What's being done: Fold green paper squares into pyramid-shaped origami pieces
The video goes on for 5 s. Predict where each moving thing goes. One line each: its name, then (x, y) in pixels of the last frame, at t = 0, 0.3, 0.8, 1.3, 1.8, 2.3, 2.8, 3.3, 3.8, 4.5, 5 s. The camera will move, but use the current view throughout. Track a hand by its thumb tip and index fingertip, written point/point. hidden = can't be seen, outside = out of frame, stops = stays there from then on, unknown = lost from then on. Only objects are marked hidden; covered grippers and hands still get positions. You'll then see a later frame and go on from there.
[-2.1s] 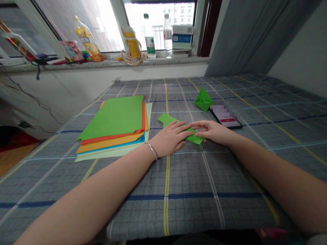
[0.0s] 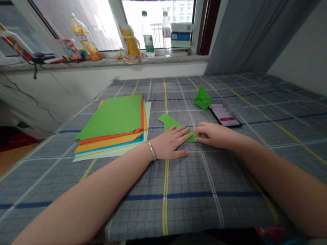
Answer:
green folded origami paper: (179, 128) (179, 128) (180, 128) (179, 127) (179, 127) (179, 127) (179, 127) (178, 125) (180, 125) (184, 126) (160, 120)
left hand: (188, 154)/(193, 135) (188, 154)/(193, 134) (187, 154)/(192, 142) (189, 154)/(193, 144) (193, 151)/(197, 143) (190, 149)/(193, 144) (188, 146)/(191, 143) (188, 144)/(190, 141) (188, 132)/(186, 133) (180, 126)/(180, 128) (186, 132)/(185, 133)
right hand: (195, 140)/(200, 140) (194, 138)/(199, 137) (195, 138)/(200, 137) (199, 137)/(201, 137) (206, 141)/(200, 145) (210, 138)/(206, 144) (207, 136)/(206, 138) (197, 138)/(198, 139) (193, 133)/(192, 133) (201, 129)/(201, 130) (189, 133)/(191, 135)

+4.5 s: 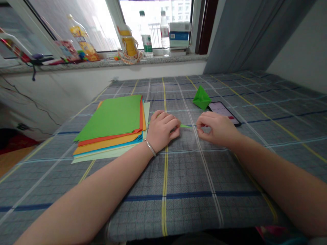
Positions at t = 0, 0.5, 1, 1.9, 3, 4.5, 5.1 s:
green folded origami paper: (182, 126) (159, 120) (181, 123) (184, 129) (186, 132) (182, 132) (184, 134)
left hand: (178, 126)/(178, 128) (185, 132)/(184, 133) (177, 128)/(177, 130) (182, 135)/(186, 128) (183, 135)/(186, 132) (185, 139)/(185, 129) (184, 135)/(189, 131)
right hand: (200, 129)/(200, 130) (188, 133)/(190, 135) (192, 133)/(194, 134) (188, 134)/(188, 125) (198, 124)/(195, 123) (193, 142)/(186, 132) (194, 134)/(191, 132)

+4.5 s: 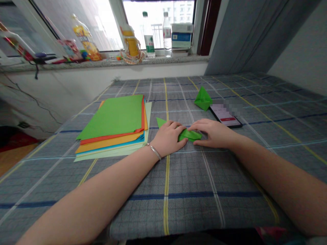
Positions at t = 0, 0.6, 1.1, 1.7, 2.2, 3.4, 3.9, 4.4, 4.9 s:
left hand: (187, 139)/(186, 129) (186, 136)/(191, 132) (186, 136)/(191, 133) (184, 135)/(188, 136) (185, 137)/(188, 135) (186, 137)/(191, 134) (185, 138)/(188, 139) (185, 138)/(191, 140) (187, 140)/(190, 142)
right hand: (194, 142)/(188, 132) (196, 134)/(193, 133) (199, 133)/(196, 137) (202, 139)/(193, 137) (192, 135)/(192, 134) (195, 132)/(194, 127) (196, 134)/(194, 133) (202, 137)/(197, 136) (192, 136)/(191, 131)

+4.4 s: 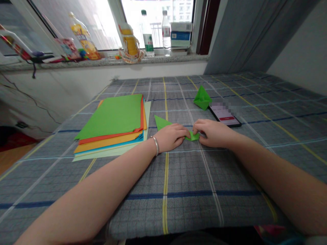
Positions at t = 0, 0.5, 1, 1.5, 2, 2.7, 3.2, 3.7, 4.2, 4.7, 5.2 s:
green folded origami paper: (188, 134) (188, 134) (187, 134) (188, 133) (183, 132) (186, 121) (189, 124) stops
left hand: (184, 137)/(190, 139) (186, 139)/(189, 141) (183, 141)/(183, 143) (183, 140)/(184, 138) (179, 135)/(181, 125) (182, 127)/(184, 122) (185, 143)/(188, 127) (179, 148)/(187, 130) (184, 144)/(186, 133) (182, 145)/(184, 149) (180, 150)/(181, 152)
right hand: (201, 136)/(196, 135) (192, 136)/(190, 131) (199, 135)/(193, 132) (191, 131)/(194, 134) (190, 140)/(197, 136) (193, 135)/(190, 139) (190, 143)/(192, 145) (186, 142)/(189, 142) (188, 139)/(189, 140) stops

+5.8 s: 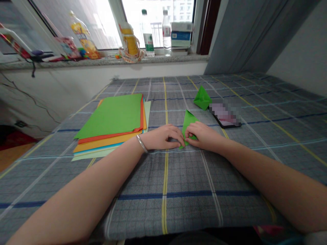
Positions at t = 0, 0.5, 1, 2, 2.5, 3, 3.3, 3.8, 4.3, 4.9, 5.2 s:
green folded origami paper: (189, 125) (189, 129) (189, 130) (191, 128) (188, 119) (195, 118) (195, 118) (189, 123) (185, 120) (186, 126) (185, 127)
left hand: (181, 146)/(185, 148) (180, 151)/(182, 151) (180, 151)/(181, 152) (182, 138)/(183, 127) (184, 130)/(185, 111) (192, 139)/(193, 114) (190, 136)/(190, 112) (180, 135)/(184, 108) (176, 123)/(180, 111) (171, 124)/(176, 116) (174, 125)/(175, 118)
right hand: (187, 140)/(188, 140) (188, 144)/(186, 137) (196, 140)/(190, 132) (197, 133)/(199, 125) (194, 125)/(190, 111) (190, 126)/(190, 107) (191, 126)/(188, 109) (195, 131)/(186, 113) (195, 122)/(187, 110) (199, 122)/(198, 120) (198, 122)/(199, 124)

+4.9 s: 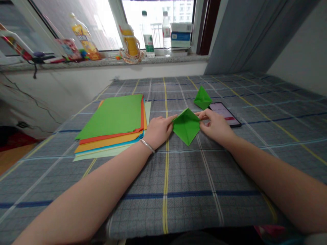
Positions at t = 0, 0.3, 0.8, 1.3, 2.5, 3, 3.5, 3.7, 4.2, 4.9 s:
green folded origami paper: (186, 126) (185, 127) (185, 131) (186, 125) (190, 128) (186, 132) (188, 133) (189, 133) (188, 134) (187, 135)
left hand: (172, 124)/(176, 116) (174, 125)/(175, 118) (171, 129)/(177, 120) (178, 127)/(181, 128) (176, 125)/(182, 120) (173, 131)/(181, 123) (180, 133)/(182, 125) (188, 140)/(186, 126) (190, 142)/(186, 126) (190, 142)/(183, 126)
right hand: (199, 122)/(198, 120) (198, 123)/(199, 124) (201, 127)/(198, 126) (190, 131)/(187, 130) (201, 119)/(201, 119) (203, 130)/(198, 131) (203, 131)/(195, 131) (204, 132)/(198, 134) (188, 140)/(185, 126) (184, 128)/(183, 119)

